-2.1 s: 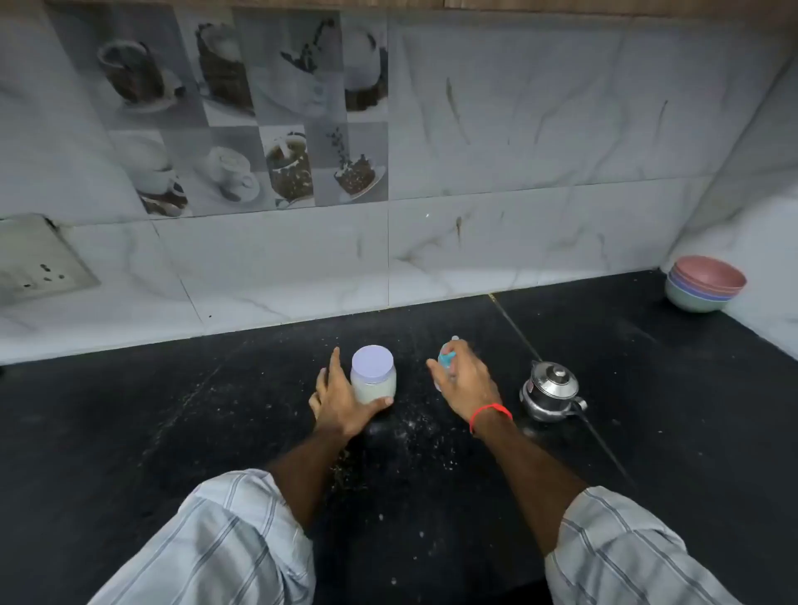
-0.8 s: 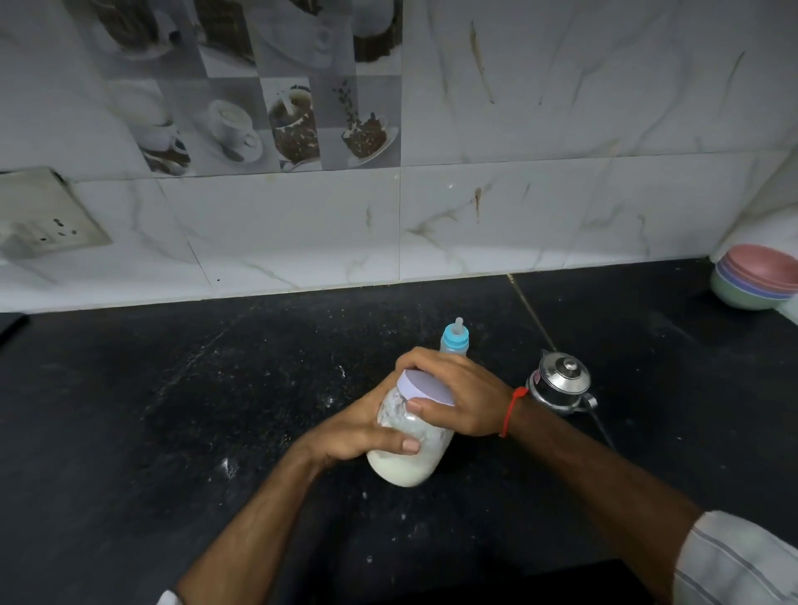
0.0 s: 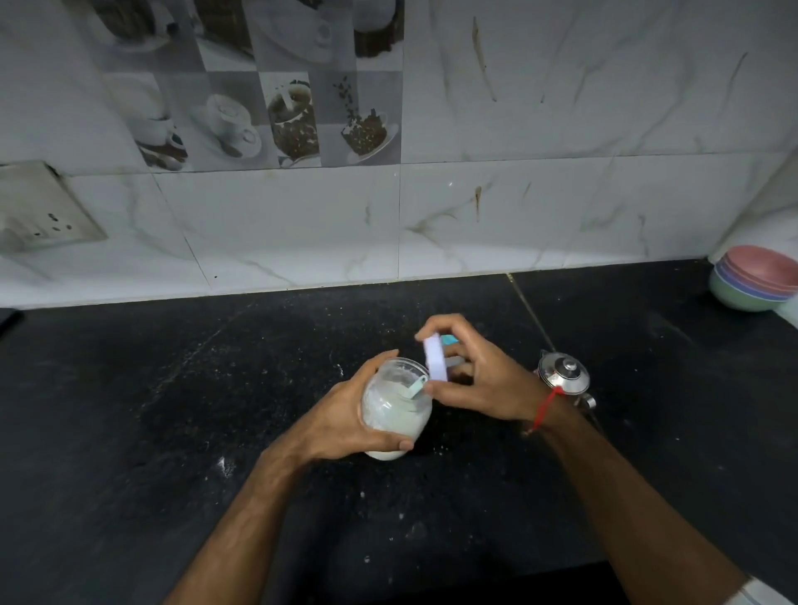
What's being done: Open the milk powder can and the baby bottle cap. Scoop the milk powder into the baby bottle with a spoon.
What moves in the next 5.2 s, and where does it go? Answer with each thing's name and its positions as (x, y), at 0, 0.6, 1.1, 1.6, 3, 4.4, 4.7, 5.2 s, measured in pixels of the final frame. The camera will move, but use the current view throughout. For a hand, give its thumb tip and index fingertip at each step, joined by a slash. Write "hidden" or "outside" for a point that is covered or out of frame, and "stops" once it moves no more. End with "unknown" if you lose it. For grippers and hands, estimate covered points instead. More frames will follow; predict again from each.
glass jar of milk powder: (395, 409) (368, 399) (381, 404) stops
round lavender jar lid: (435, 359) (432, 458) stops
clear baby bottle: (454, 362) (454, 362) (452, 358) (457, 396) (336, 449) (366, 438) (359, 424) (369, 393)
blue bottle cap with nipple: (450, 339) (450, 339) (457, 334) (468, 369) hidden hidden (459, 408) (459, 408)
small pale green scoop: (415, 388) (366, 389) (366, 391) (365, 392) (365, 392) hidden (400, 393) (406, 350)
left hand: (411, 443)/(402, 350) (394, 435)/(355, 378) (424, 413)/(409, 364) (481, 402)/(465, 376) (358, 465)/(331, 428) (391, 449)/(363, 414) (385, 441)/(365, 397) (394, 403)/(365, 367)
right hand: (422, 393)/(418, 344) (431, 423)/(448, 421) (444, 342)/(458, 329) (458, 382)/(461, 368) (409, 362)/(407, 352) (399, 397)/(410, 402) (416, 381)/(422, 390) (426, 336)/(429, 346)

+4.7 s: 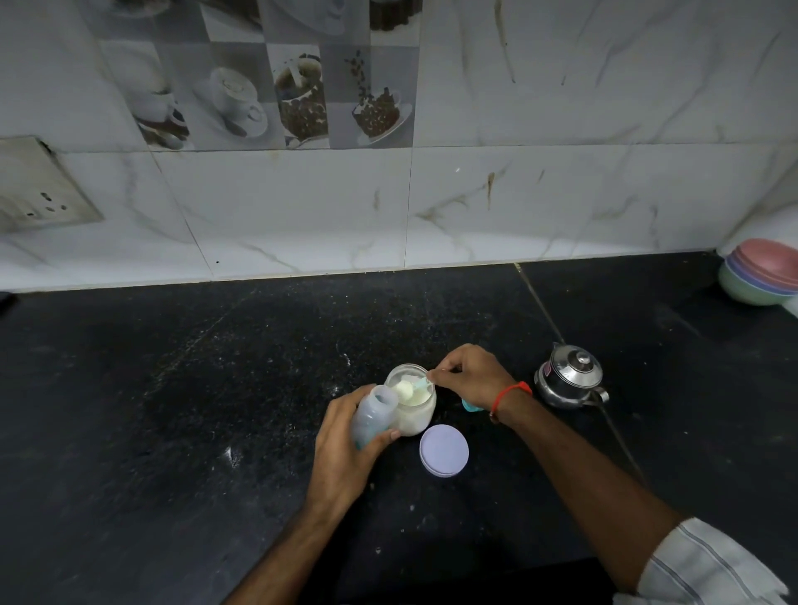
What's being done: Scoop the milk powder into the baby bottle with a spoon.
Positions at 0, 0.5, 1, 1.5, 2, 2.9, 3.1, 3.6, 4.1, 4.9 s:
clear baby bottle: (373, 417) (383, 385) (398, 362) (397, 365) (397, 357) (411, 361) (413, 358) (409, 361) stops
small pale green scoop: (413, 385) (422, 342) (426, 324) (422, 333) (425, 334) (440, 332) (443, 337) (436, 338) (433, 341) (432, 345)
left hand: (398, 434)/(378, 390) (408, 396)/(378, 359) (422, 366)/(391, 336) (421, 368)/(394, 336) (420, 371)/(399, 330) (430, 379)/(412, 334) (431, 379)/(412, 333) (428, 380)/(408, 335) (426, 382)/(409, 337) (424, 385)/(405, 340)
right hand: (429, 373)/(435, 382) (442, 328)/(445, 338) (445, 315)/(451, 319) (438, 330)/(445, 329) (448, 334)/(447, 337) (468, 343)/(464, 340) (469, 340)/(465, 339) (464, 347)/(459, 343) stops

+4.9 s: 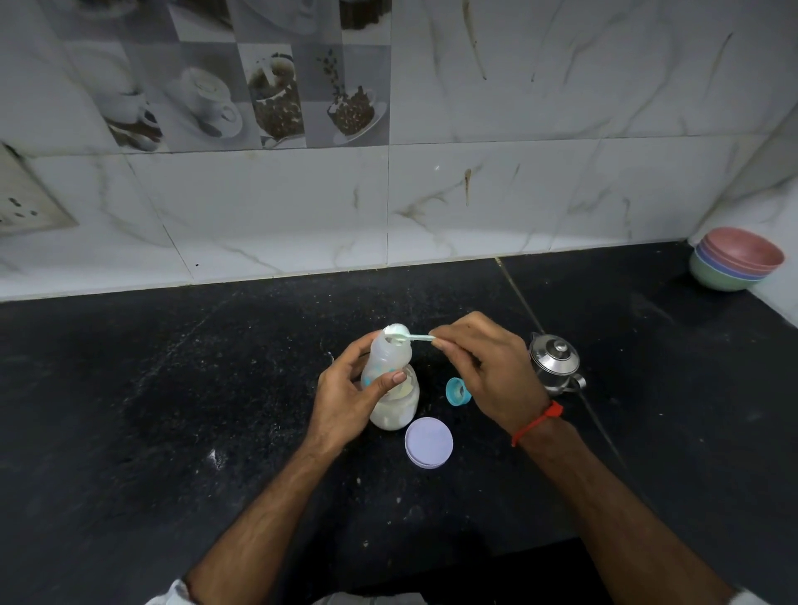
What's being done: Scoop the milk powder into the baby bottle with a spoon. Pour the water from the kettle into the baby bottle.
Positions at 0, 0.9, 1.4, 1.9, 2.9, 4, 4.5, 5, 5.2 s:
clear baby bottle: (387, 359) (339, 372) (352, 375) (466, 366) (490, 393) (489, 396) (493, 399) (502, 406) (502, 405)
small pale green scoop: (409, 336) (396, 378) hidden hidden hidden hidden hidden hidden hidden
small steel kettle: (555, 363) (555, 363) (555, 363) (555, 363) (571, 398) (575, 375) (573, 376) stops
left hand: (404, 376)/(385, 333) (357, 382)/(335, 343) (370, 386)/(348, 346) (478, 374)/(462, 338) (510, 411)/(479, 371) (510, 416)/(483, 373) (514, 422)/(489, 378) (524, 426)/(502, 383) (523, 427)/(498, 382)
right hand: (443, 337)/(434, 331) (406, 372)/(417, 370) (461, 355)/(467, 353) (587, 356)/(590, 362) (590, 396)/(591, 397) (573, 359)/(584, 360) (567, 358)/(577, 357) (564, 345)/(570, 351) (563, 342)/(569, 346)

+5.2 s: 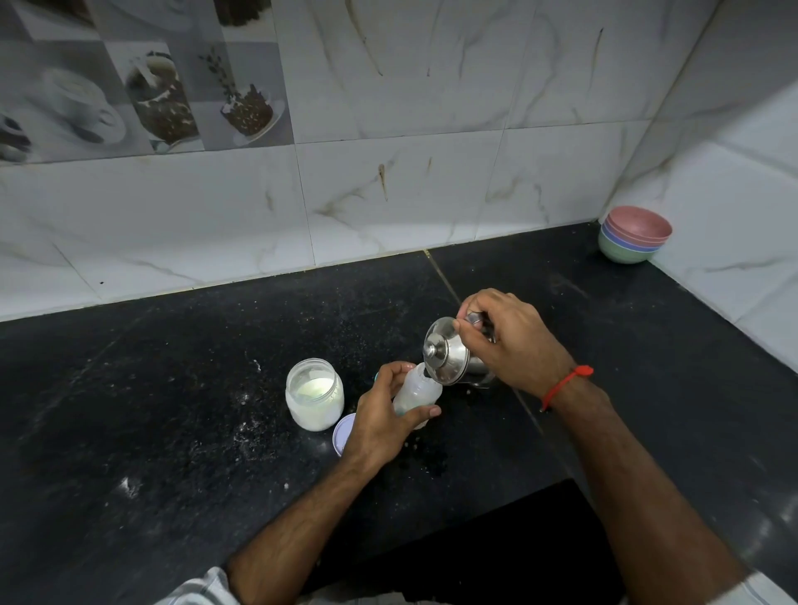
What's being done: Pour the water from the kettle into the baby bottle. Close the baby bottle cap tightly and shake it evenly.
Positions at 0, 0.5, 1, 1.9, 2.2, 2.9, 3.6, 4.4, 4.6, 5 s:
clear baby bottle: (416, 392) (417, 391) (417, 389) (417, 388) (412, 386) (358, 375) (343, 387) (338, 383) (343, 382) (357, 385)
blue bottle cap with nipple: (390, 383) (390, 383) (390, 383) (390, 383) (390, 383) (390, 383) (390, 383) (387, 384) (389, 382) (385, 355)
small steel kettle: (458, 353) (460, 343) (460, 334) (470, 349) (473, 358) (478, 372) stops
left hand: (437, 409)/(411, 369) (436, 411)/(410, 371) (435, 409)/(411, 369) (434, 408)/(411, 368) (428, 403)/(404, 364) (376, 392)/(342, 356) (364, 402)/(325, 365) (362, 399)/(323, 363) (363, 399)/(328, 364) (379, 397)/(352, 358)
right hand: (457, 324)/(463, 327) (460, 315)/(471, 322) (459, 309)/(473, 314) (478, 319)/(480, 327) (496, 329)/(497, 340) (507, 368)/(509, 365) (350, 455)/(358, 408) (390, 400)/(381, 354) (388, 395)/(388, 364) (384, 373)/(377, 330)

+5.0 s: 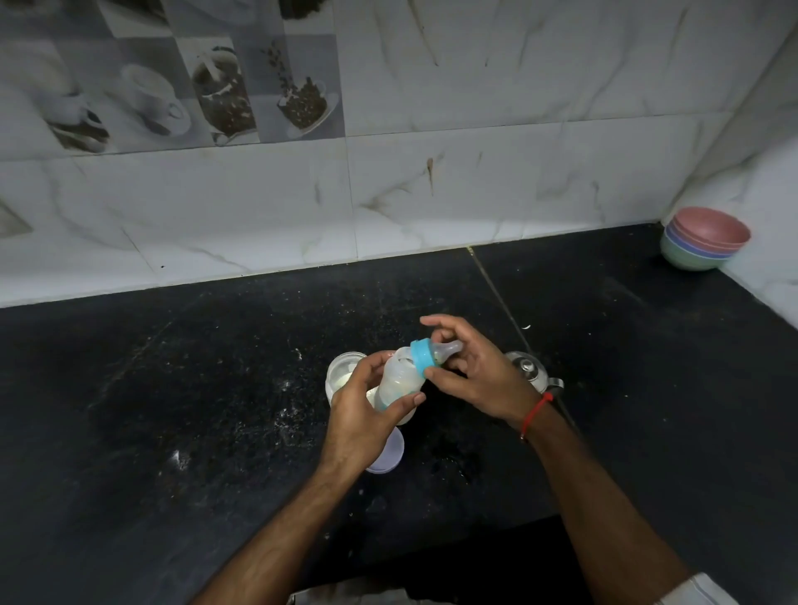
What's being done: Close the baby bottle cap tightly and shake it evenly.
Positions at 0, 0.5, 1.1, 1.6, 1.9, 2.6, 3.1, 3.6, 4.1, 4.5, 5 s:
clear baby bottle: (398, 383) (427, 377) (435, 383) (428, 371) (454, 404) (449, 392) (447, 382) (447, 373) (453, 355) (475, 358) (489, 347)
blue bottle cap with nipple: (428, 354) (448, 349) (453, 351) (446, 342) (489, 378) (484, 355) (491, 353) (485, 336) (497, 317) (510, 320) (527, 308)
left hand: (420, 396)/(394, 356) (449, 392)/(427, 344) (459, 392)/(418, 335) (451, 379)/(409, 319) (473, 419)/(442, 334) (443, 398)/(424, 303) (452, 399)/(430, 287) (458, 385)/(442, 308) (479, 395)/(400, 275) (429, 340)/(363, 267) (419, 343)/(391, 288)
right hand: (426, 373)/(421, 329) (431, 363)/(445, 335) (463, 360)/(470, 313) (459, 361)/(470, 318) (467, 370)/(465, 315) (440, 367)/(426, 354) (438, 369)/(430, 319) (429, 317)/(441, 330) (464, 327)/(470, 305) (473, 316)/(488, 320) (491, 305)/(506, 311)

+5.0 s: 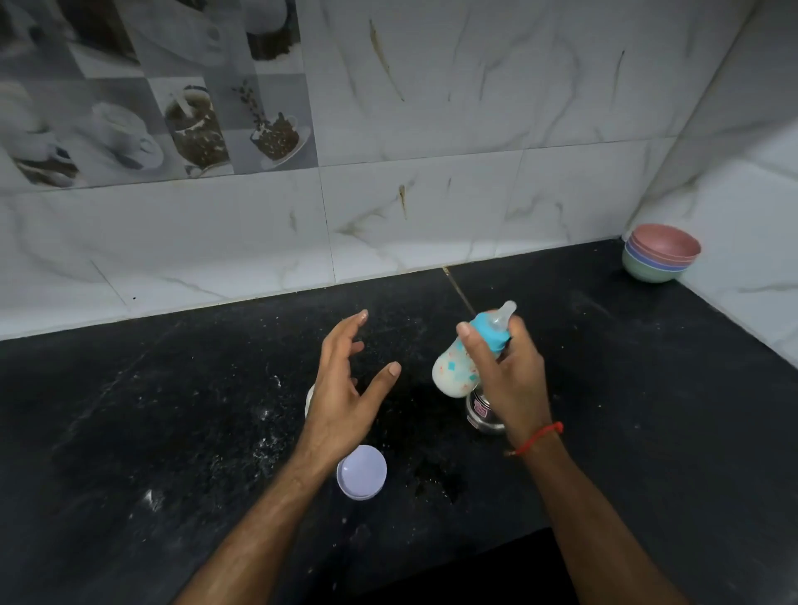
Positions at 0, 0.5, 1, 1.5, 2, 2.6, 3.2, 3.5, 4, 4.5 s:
clear baby bottle: (461, 367) (449, 374) (460, 333) (464, 344) (460, 363) (434, 368) (482, 341) (488, 336) (482, 344) (474, 367)
blue bottle cap with nipple: (491, 329) (477, 338) (514, 304) (506, 314) (496, 326) (464, 316) (537, 314) (541, 313) (524, 317) (511, 333)
left hand: (394, 367)/(365, 314) (394, 363)/(402, 337) (369, 338)/(397, 352) (363, 341)/(391, 350) (392, 356)/(395, 348) (392, 338)/(441, 370) (360, 330)/(389, 336) (370, 338)/(394, 340) (373, 334)/(389, 332) (375, 342)/(385, 333)
right hand: (460, 327)/(475, 331) (446, 334)/(464, 332) (470, 319)/(486, 291) (461, 326)/(503, 299) (453, 331)/(491, 316) (437, 342)/(451, 300) (488, 316)/(535, 302) (490, 316)/(540, 297) (477, 322)/(523, 303) (472, 340)/(519, 316)

